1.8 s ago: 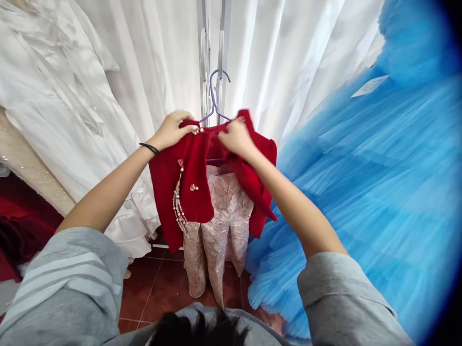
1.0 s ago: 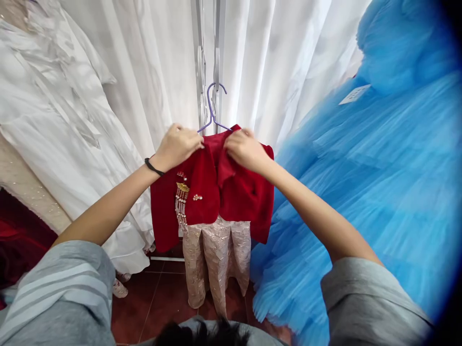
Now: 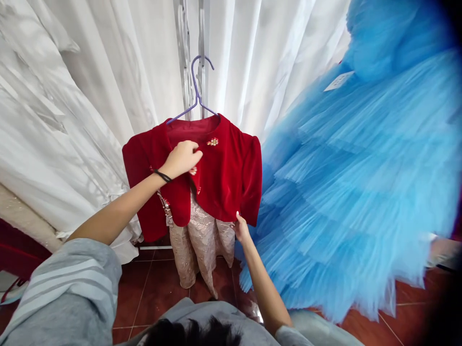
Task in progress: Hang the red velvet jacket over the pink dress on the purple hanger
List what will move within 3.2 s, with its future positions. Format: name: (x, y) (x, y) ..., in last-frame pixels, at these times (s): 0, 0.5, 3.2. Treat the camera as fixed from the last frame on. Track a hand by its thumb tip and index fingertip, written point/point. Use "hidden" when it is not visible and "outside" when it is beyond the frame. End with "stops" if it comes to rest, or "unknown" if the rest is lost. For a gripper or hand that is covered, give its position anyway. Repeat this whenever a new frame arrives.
left hand: (199, 152)/(196, 158) (171, 144)/(174, 141) (138, 148)/(124, 129)
right hand: (236, 207)/(233, 212) (240, 202)/(241, 200) unknown

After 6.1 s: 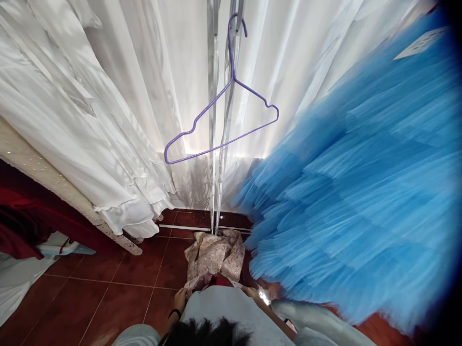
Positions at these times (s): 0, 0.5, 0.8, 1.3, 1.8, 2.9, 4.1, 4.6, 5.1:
red velvet jacket: hidden (222, 272) (222, 272) (222, 272) (222, 272) (222, 272) hidden hidden (225, 249)
pink brocade dress: hidden hidden hidden (215, 212) (224, 195) (232, 189) (224, 183) stops

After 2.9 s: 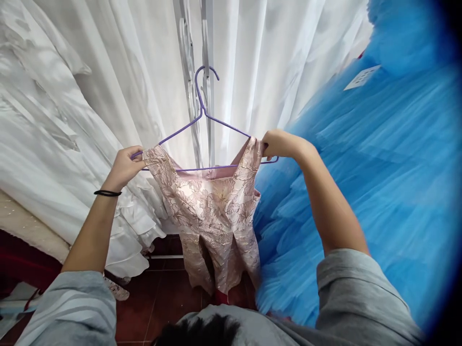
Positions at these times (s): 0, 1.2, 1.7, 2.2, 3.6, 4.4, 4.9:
red velvet jacket: (221, 298) hidden hidden (216, 291) (167, 317) (228, 269) (269, 224)
pink brocade dress: (217, 219) (201, 222) (201, 222) (201, 222) (201, 222) (201, 222) (192, 229)

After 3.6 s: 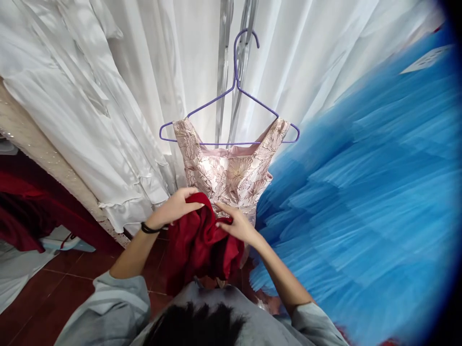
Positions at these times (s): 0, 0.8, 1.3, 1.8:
red velvet jacket: (202, 242) (243, 234) (284, 207) (213, 145)
pink brocade dress: (227, 183) (227, 183) (223, 184) (216, 185)
left hand: (204, 208)/(203, 205) (202, 185)/(178, 161) unknown
right hand: (219, 227)/(213, 207) (273, 201)/(270, 202) (284, 153)/(279, 160) (207, 151)/(196, 148)

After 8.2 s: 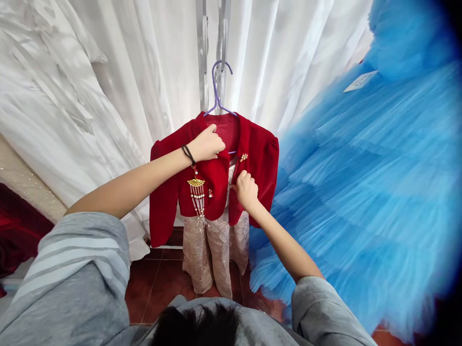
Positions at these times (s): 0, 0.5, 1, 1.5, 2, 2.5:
left hand: (221, 154)/(218, 153) (226, 140)/(228, 137) (214, 160)/(213, 156) (197, 146)/(191, 149) (190, 115)/(194, 118) (204, 133)/(205, 118)
right hand: (235, 182)/(242, 177) (190, 170)/(195, 169) unknown

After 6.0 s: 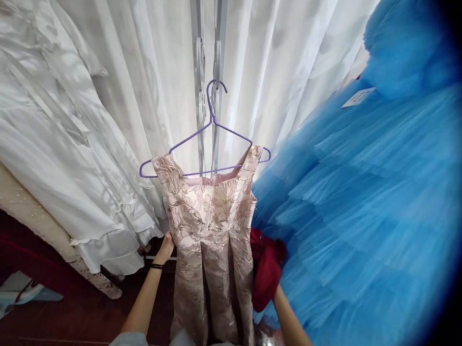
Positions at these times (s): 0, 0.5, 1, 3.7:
pink brocade dress: (211, 240) (205, 232) (205, 225) hidden
left hand: (178, 227)/(183, 228) (177, 227)/(174, 224) (151, 161)/(147, 146) unknown

